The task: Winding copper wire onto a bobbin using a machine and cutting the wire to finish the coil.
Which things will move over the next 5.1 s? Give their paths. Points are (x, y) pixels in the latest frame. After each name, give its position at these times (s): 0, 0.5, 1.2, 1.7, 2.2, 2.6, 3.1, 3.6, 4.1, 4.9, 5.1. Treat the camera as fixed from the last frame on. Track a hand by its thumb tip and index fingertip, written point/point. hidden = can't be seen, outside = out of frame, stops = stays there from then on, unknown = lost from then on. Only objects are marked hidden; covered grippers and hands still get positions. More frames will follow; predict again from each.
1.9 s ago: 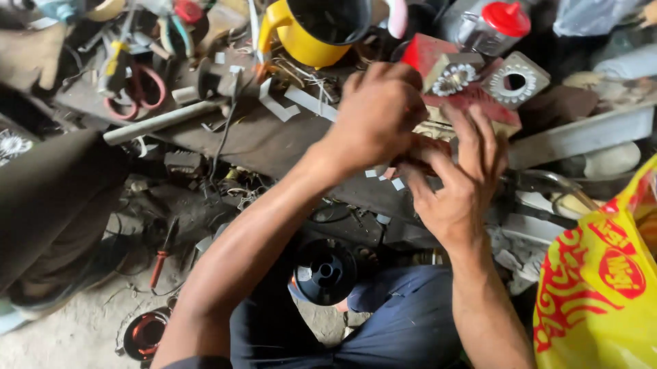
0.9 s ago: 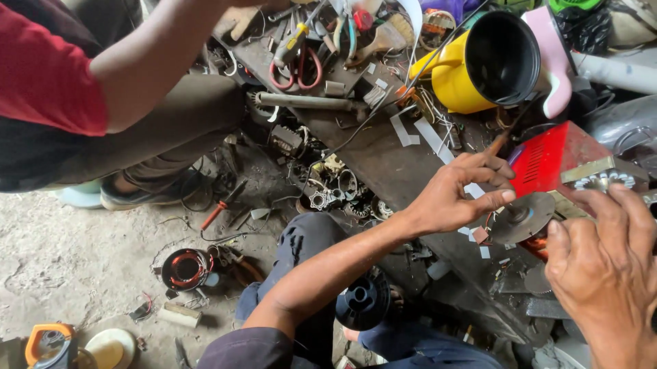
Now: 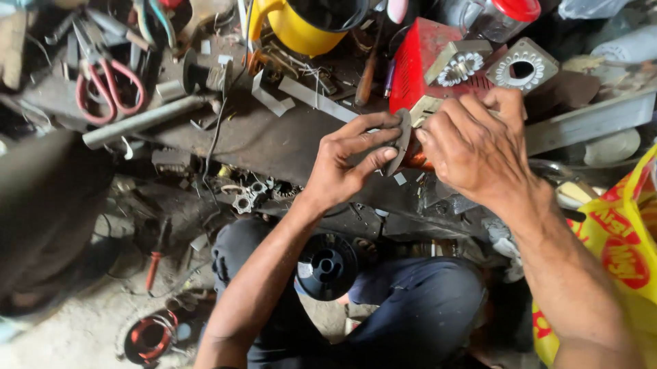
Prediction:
left hand: (393, 156)/(399, 134) (400, 148)/(402, 139) (403, 148)/(403, 140) (401, 144)/(404, 140) (400, 151)/(404, 135) (472, 173)/(468, 123) (390, 131)/(395, 104) (415, 137)/(415, 126) (421, 136)/(421, 129) (422, 130)/(415, 127) (423, 128)/(419, 126)
right hand: (421, 123)/(434, 129) (438, 123)/(446, 124) (425, 118)/(443, 132) (439, 132)/(440, 135) (449, 136)/(452, 135) (432, 140)/(432, 141) (451, 126)/(453, 130) (460, 125)/(460, 132) (443, 135)/(450, 144) (606, 43)/(605, 39) (597, 132)/(604, 123)

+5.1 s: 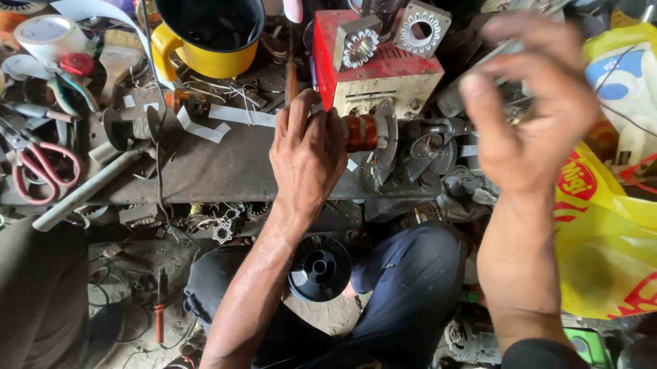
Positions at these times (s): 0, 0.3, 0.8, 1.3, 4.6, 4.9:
round metal end disc: hidden hidden hidden hidden (240, 140) (221, 128)
left hand: (335, 118)/(330, 116) (349, 121)/(330, 93) (374, 103)/(366, 110) (351, 73)/(346, 84) (222, 130)/(235, 123) (208, 123)/(210, 112)
right hand: (465, 81)/(470, 72) (411, 103)/(414, 106) (398, 65)/(401, 79) (402, 150)/(424, 128) unknown

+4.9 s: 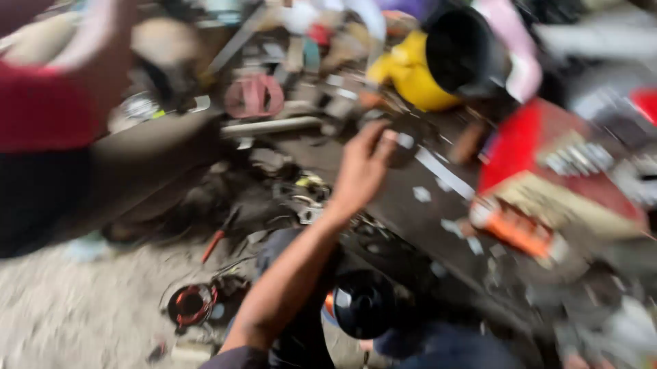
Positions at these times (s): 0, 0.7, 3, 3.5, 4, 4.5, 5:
round metal end disc: (396, 144) hidden hidden hidden (442, 126) stops
long white paper strip: (445, 174) (445, 174) (445, 174) (445, 174) (445, 174) (413, 138) (447, 158)
left hand: (393, 135)/(394, 126) (445, 141)/(452, 134) unknown

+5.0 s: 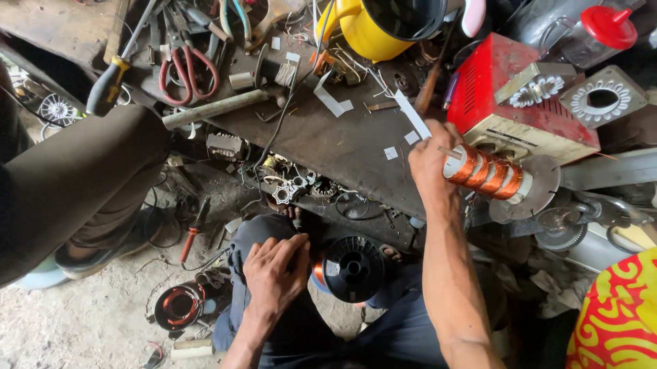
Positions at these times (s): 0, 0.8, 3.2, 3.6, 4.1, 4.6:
long white paper strip: (412, 114) (79, 298) hidden (339, 251) (409, 204) (438, 216)
orange-handled scissors: outside outside (117, 368) (357, 287) (412, 286) (411, 265)
left hand: (304, 242)/(307, 235) (122, 288)/(144, 285) (105, 353)/(116, 335) (353, 258)/(357, 248) (383, 209)/(371, 212) (402, 209)/(394, 219)
right hand: (431, 142)/(424, 131) (355, 245)/(354, 238) (373, 203)/(381, 169) (357, 305)/(355, 299) (389, 295)/(398, 285) (403, 260)/(395, 268)

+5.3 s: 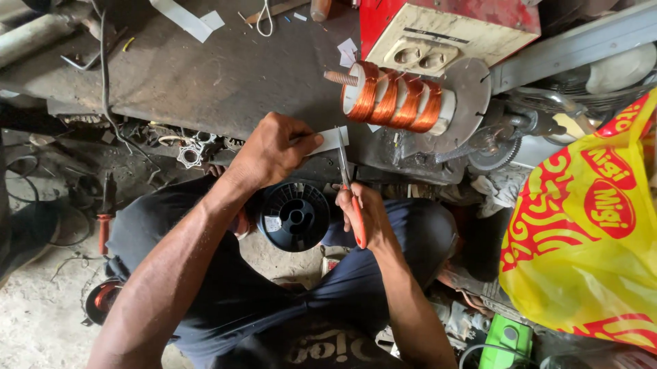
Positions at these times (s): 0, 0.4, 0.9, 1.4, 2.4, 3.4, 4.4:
long white paper strip: (330, 140) (330, 142) (325, 144) (319, 138) (317, 143) (318, 144) (315, 139)
orange-handled scissors: (350, 195) (349, 192) (350, 186) (344, 186) stops
left hand: (316, 142)/(313, 155) (314, 144)/(313, 155) (311, 144)/(310, 156) (309, 142)/(309, 154) (303, 148)/(304, 158) (306, 148)/(306, 161) (301, 143)/(298, 158)
right hand: (341, 193)/(337, 204) (337, 192)/(336, 204) (340, 187)/(340, 205) stops

